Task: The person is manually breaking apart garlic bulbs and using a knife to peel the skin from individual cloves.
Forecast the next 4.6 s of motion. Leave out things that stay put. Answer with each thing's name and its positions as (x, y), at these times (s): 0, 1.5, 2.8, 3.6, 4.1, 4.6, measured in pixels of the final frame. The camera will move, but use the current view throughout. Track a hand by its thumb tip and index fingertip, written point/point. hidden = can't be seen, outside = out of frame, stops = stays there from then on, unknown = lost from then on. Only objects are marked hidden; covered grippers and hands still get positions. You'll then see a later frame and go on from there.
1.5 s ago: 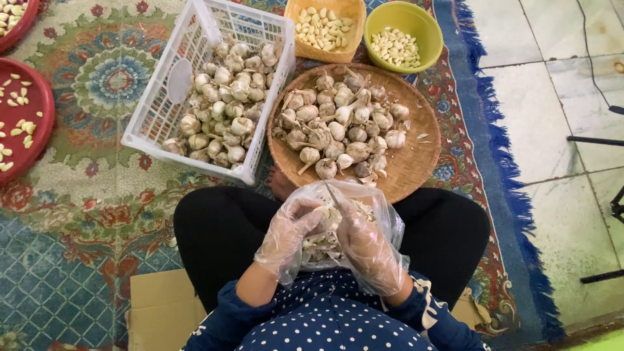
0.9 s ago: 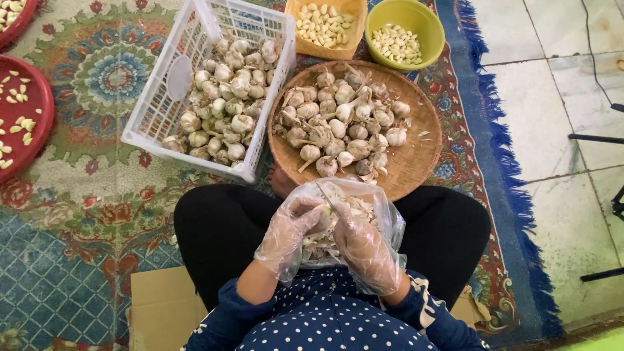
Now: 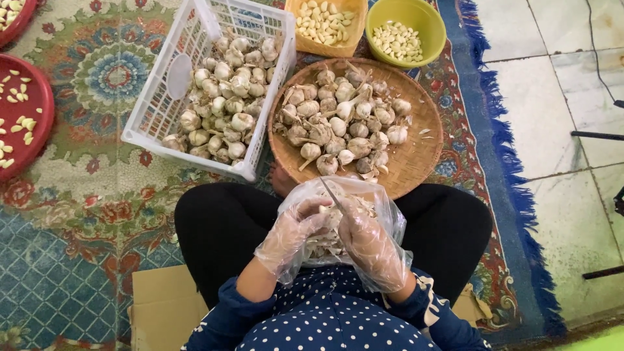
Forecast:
small paring knife: (338, 204) (351, 201) (336, 221) (336, 214) (359, 204) (343, 225)
left hand: (329, 218)/(330, 201) (324, 219)/(322, 192) (325, 226)/(327, 214) (328, 225)/(335, 217) (326, 219)/(329, 196) (326, 222)/(331, 199)
right hand: (342, 229)/(338, 209) (352, 217)/(350, 209) (346, 239)/(336, 214) (347, 238)/(338, 211) (359, 222)/(354, 200) (347, 232)/(342, 206)

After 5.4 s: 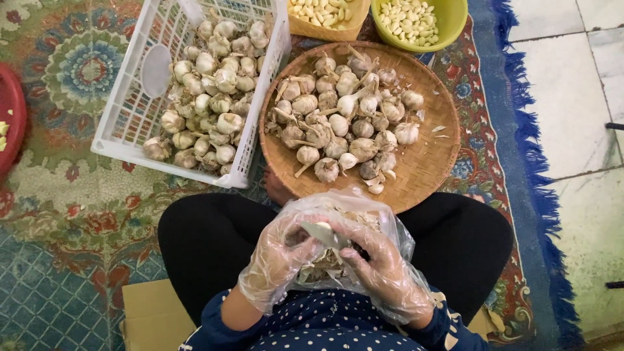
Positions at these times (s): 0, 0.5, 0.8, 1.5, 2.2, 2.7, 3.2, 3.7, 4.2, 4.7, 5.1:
small paring knife: (338, 241) (337, 246) (339, 244) (343, 238) (331, 240) (333, 244) (333, 238) (331, 247) (323, 244) (336, 241) (326, 246)
left hand: (321, 245)/(326, 221) (323, 248)/(329, 219) (323, 249)/(327, 220) (318, 247)/(329, 217) (323, 247)/(328, 219) (322, 249)/(329, 215) (323, 242)/(330, 220) (319, 251)/(323, 219) (312, 251)/(312, 211) (316, 241)/(322, 229) (317, 251)/(319, 222)
right hand: (341, 253)/(329, 227) (341, 258)/(333, 224) (342, 259)/(333, 230) (350, 252)/(340, 230) (339, 252)/(329, 227) (342, 258)/(330, 230) (343, 251)/(331, 231) (341, 260)/(331, 234) (333, 257)/(322, 235) (345, 247)/(336, 254) (337, 260)/(324, 236)

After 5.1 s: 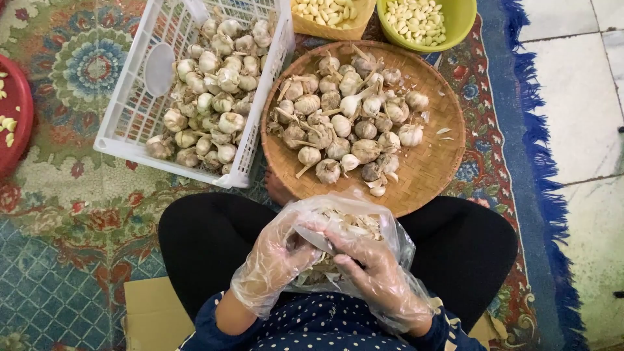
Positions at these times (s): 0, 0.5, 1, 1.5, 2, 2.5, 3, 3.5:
small paring knife: (329, 248) (337, 241) (333, 249) (333, 239) (336, 245) (350, 236) (338, 249) (338, 244)
left hand: (319, 253)/(321, 224) (318, 241)/(325, 228) (317, 246)/(320, 221) (320, 246)/(324, 218) (319, 241)/(318, 217) (322, 244)/(325, 226) stops
right hand: (339, 262)/(326, 237) (344, 252)/(330, 244) (339, 261)/(331, 229) (343, 253)/(330, 232) (344, 258)/(335, 226) (354, 245)/(340, 216) (342, 257)/(334, 228) (344, 255)/(332, 235)

